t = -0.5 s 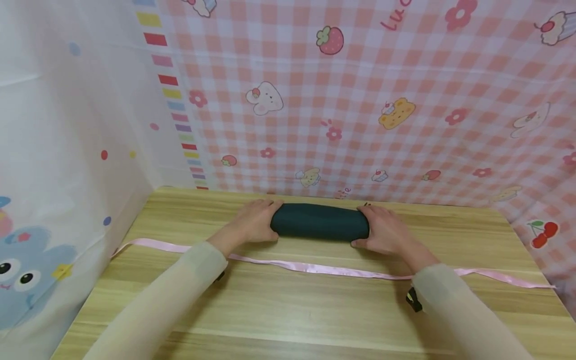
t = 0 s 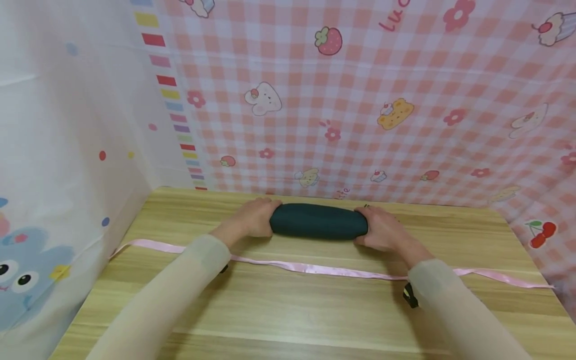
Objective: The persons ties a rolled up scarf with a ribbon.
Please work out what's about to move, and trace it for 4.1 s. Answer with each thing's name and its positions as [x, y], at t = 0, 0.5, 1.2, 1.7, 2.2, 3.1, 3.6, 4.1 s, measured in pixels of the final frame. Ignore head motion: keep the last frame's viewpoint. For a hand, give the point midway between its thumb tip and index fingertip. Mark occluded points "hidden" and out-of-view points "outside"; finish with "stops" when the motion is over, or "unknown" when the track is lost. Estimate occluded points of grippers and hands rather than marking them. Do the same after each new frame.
dark green rolled scarf: [319, 222] [318, 222] [320, 220] [325, 219] [330, 218] [332, 231] [327, 239] [323, 250]
left hand: [275, 215] [271, 217] [270, 213] [270, 209] [278, 201] [287, 194] [295, 195] [308, 200]
right hand: [350, 222] [355, 223] [358, 223] [363, 224] [370, 229] [365, 256] [350, 272] [333, 295]

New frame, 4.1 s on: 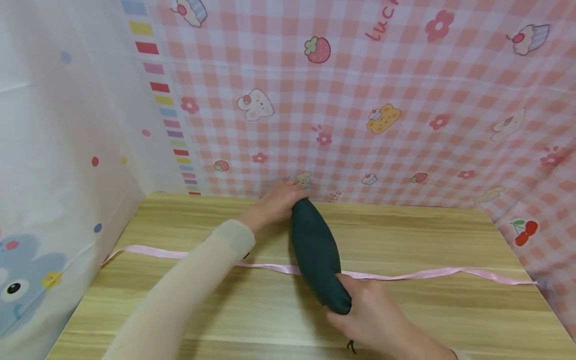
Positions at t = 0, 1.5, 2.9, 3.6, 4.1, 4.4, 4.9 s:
dark green rolled scarf: [316, 252] [314, 268] stops
left hand: [301, 202] [317, 206] [308, 203] [295, 195] [277, 205] [266, 210] [259, 229]
right hand: [326, 296] [311, 325] [321, 305] [357, 266] [384, 254] [393, 251] [400, 255]

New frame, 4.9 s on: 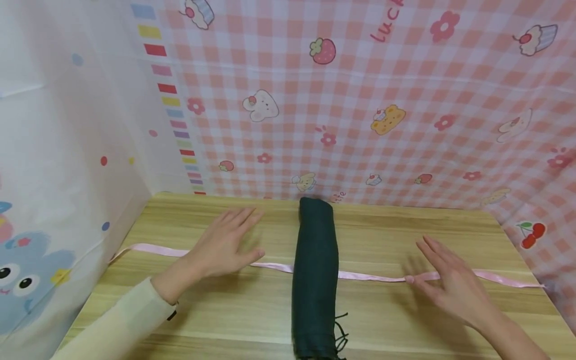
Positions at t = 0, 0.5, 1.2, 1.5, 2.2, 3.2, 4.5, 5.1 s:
left hand: [263, 229] [253, 243] [253, 262] [252, 262] [244, 258] [263, 235] [286, 228] [296, 223]
right hand: [405, 256] [406, 267] [399, 275] [401, 277] [409, 274] [406, 254] [371, 226] [340, 216]

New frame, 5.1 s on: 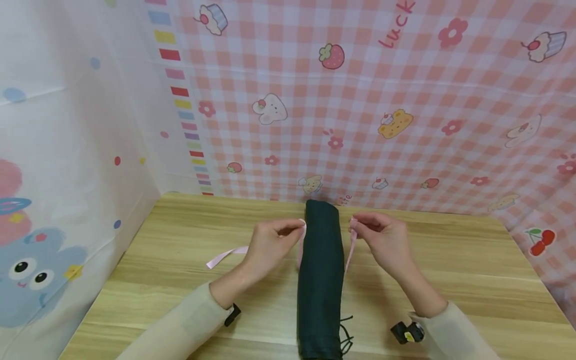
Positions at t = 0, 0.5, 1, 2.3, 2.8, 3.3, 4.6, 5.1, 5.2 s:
pink satin ribbon: [347, 266] [343, 260] [340, 264] [336, 260] [336, 260] [336, 259] [322, 251] stops
left hand: [303, 225] [311, 221] [317, 220] [314, 226] [321, 230] [320, 232] [306, 238] [289, 241] [284, 241]
right hand: [347, 218] [330, 218] [315, 224] [319, 227] [319, 227] [321, 228] [346, 223] [373, 226] [380, 228]

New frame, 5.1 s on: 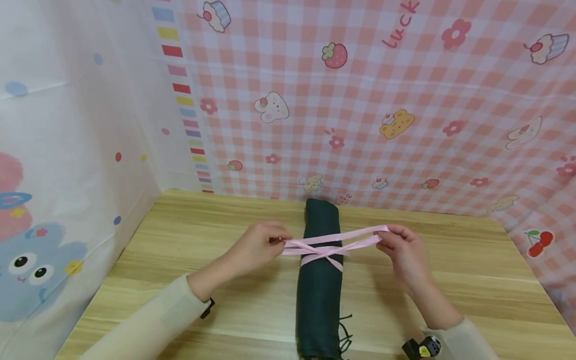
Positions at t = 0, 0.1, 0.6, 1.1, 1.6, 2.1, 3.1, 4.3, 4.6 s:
left hand: [289, 240] [284, 240] [261, 237] [246, 241] [236, 242] [229, 243] [226, 253] [285, 247] [288, 249]
right hand: [374, 226] [380, 227] [407, 236] [428, 248] [439, 263] [447, 273] [443, 281] [374, 267] [362, 275]

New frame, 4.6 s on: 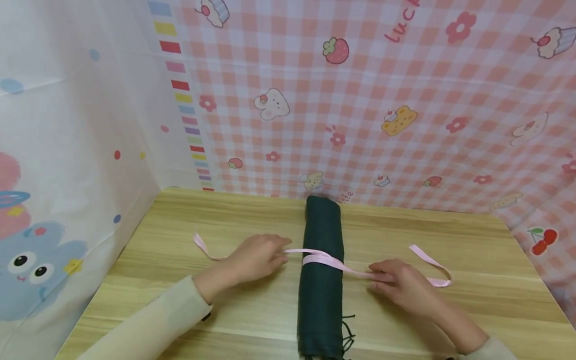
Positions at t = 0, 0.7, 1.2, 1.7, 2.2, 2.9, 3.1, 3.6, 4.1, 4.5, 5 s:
left hand: [288, 248] [281, 252] [266, 252] [268, 250] [271, 245] [272, 242] [273, 240] [280, 236] [285, 231] [289, 226] [294, 222]
right hand: [363, 274] [371, 275] [382, 271] [380, 270] [377, 267] [376, 263] [376, 260] [376, 251] [376, 241] [370, 233] [364, 224]

